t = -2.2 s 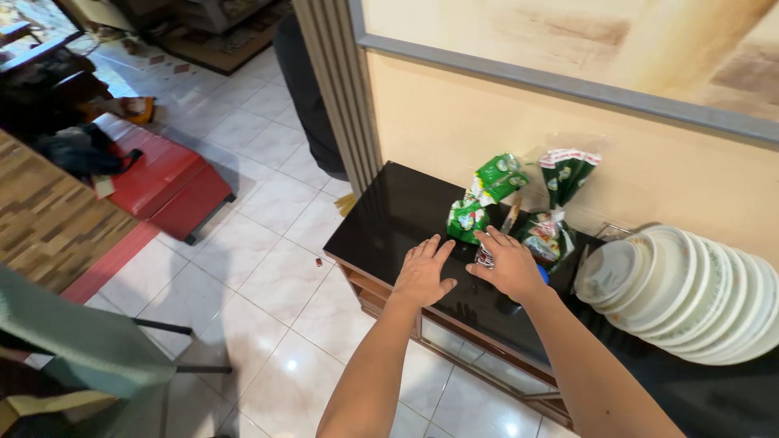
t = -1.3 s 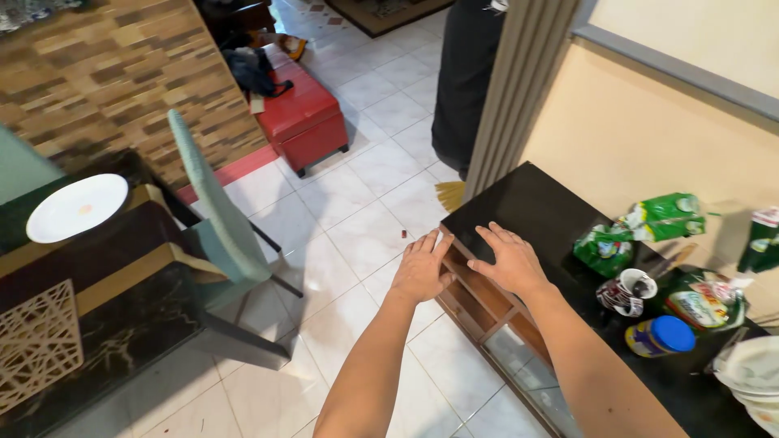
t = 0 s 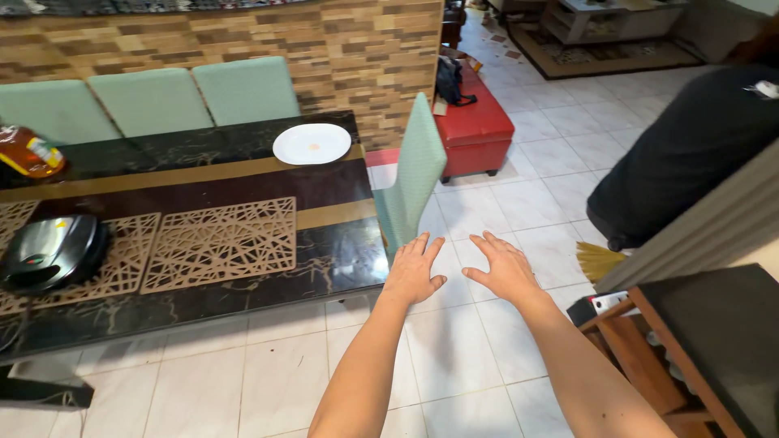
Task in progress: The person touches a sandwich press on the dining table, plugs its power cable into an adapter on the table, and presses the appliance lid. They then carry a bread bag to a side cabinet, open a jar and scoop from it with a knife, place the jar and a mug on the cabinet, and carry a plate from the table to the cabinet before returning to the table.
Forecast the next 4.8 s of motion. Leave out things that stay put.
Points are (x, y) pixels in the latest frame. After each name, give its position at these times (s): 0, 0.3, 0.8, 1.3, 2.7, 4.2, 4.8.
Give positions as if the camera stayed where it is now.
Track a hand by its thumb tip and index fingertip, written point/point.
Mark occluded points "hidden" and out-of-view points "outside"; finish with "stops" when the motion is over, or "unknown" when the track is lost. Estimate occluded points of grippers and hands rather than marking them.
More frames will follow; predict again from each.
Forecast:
left hand: (442, 281)/(441, 238) (414, 273)/(409, 231) (383, 252)/(369, 216) (352, 243)/(339, 208) (307, 197)/(298, 168) (295, 171)/(289, 160) (299, 171)/(292, 168)
right hand: (465, 272)/(472, 235) (435, 263)/(439, 227) (402, 244)/(400, 209) (374, 231)/(374, 200) (328, 189)/(332, 165) (343, 163)/(353, 157) (354, 166)/(361, 166)

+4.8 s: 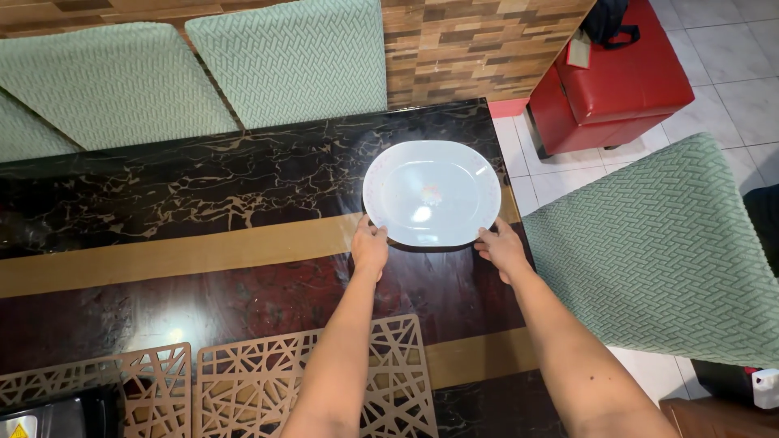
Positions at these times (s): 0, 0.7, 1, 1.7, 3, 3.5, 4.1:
white oval plate with floral print: (432, 193) (429, 204) (447, 205) (550, 235) outside outside outside
left hand: (385, 230)/(369, 215) (381, 237)/(374, 225) (392, 241)/(387, 228) (468, 278)/(459, 257) outside outside outside
right hand: (481, 228)/(484, 219) (479, 239)/(481, 233) (500, 247)/(504, 240) (610, 296)/(612, 281) outside outside outside

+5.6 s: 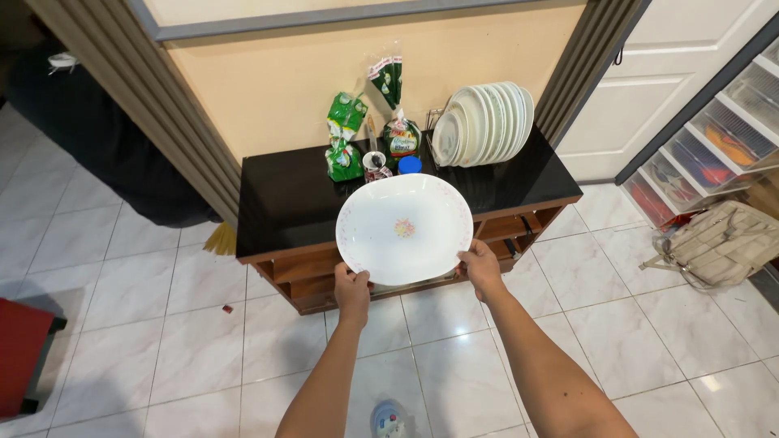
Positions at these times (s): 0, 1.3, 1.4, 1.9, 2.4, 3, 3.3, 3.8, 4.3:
white oval plate with floral print: (404, 229) (470, 189) (475, 188) (483, 194) (484, 200) (478, 206) (471, 203) stops
left hand: (366, 273)/(357, 264) (438, 234)/(429, 230) (444, 234)/(437, 231) (450, 244)/(447, 241) (449, 246)/(442, 240) (445, 244)/(436, 238) (440, 239)/(428, 233) (436, 236)/(429, 235) (443, 239)/(429, 240)
right hand: (460, 252)/(457, 246) (519, 202)/(516, 197) (522, 198)/(522, 191) (519, 203)/(526, 186) (520, 215)/(528, 201) (511, 225)/(513, 225) (503, 222)/(506, 225) (503, 221)/(500, 225) (498, 227)/(495, 239)

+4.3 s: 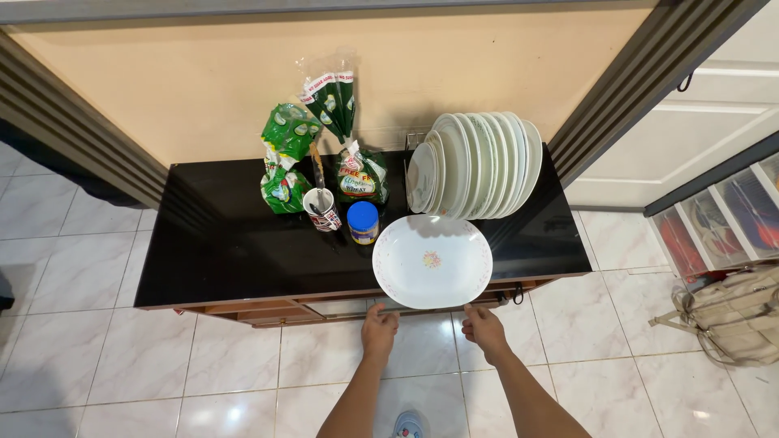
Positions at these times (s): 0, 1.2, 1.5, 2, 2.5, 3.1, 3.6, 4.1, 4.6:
left hand: (397, 313)/(385, 306) (389, 315)/(374, 295) (353, 340)/(338, 318) (294, 403)/(276, 377) outside outside outside outside outside
right hand: (467, 306)/(464, 315) (426, 299)/(442, 277) (390, 314)/(408, 282) (337, 362)/(353, 318) (271, 410)/(287, 358) outside outside outside outside

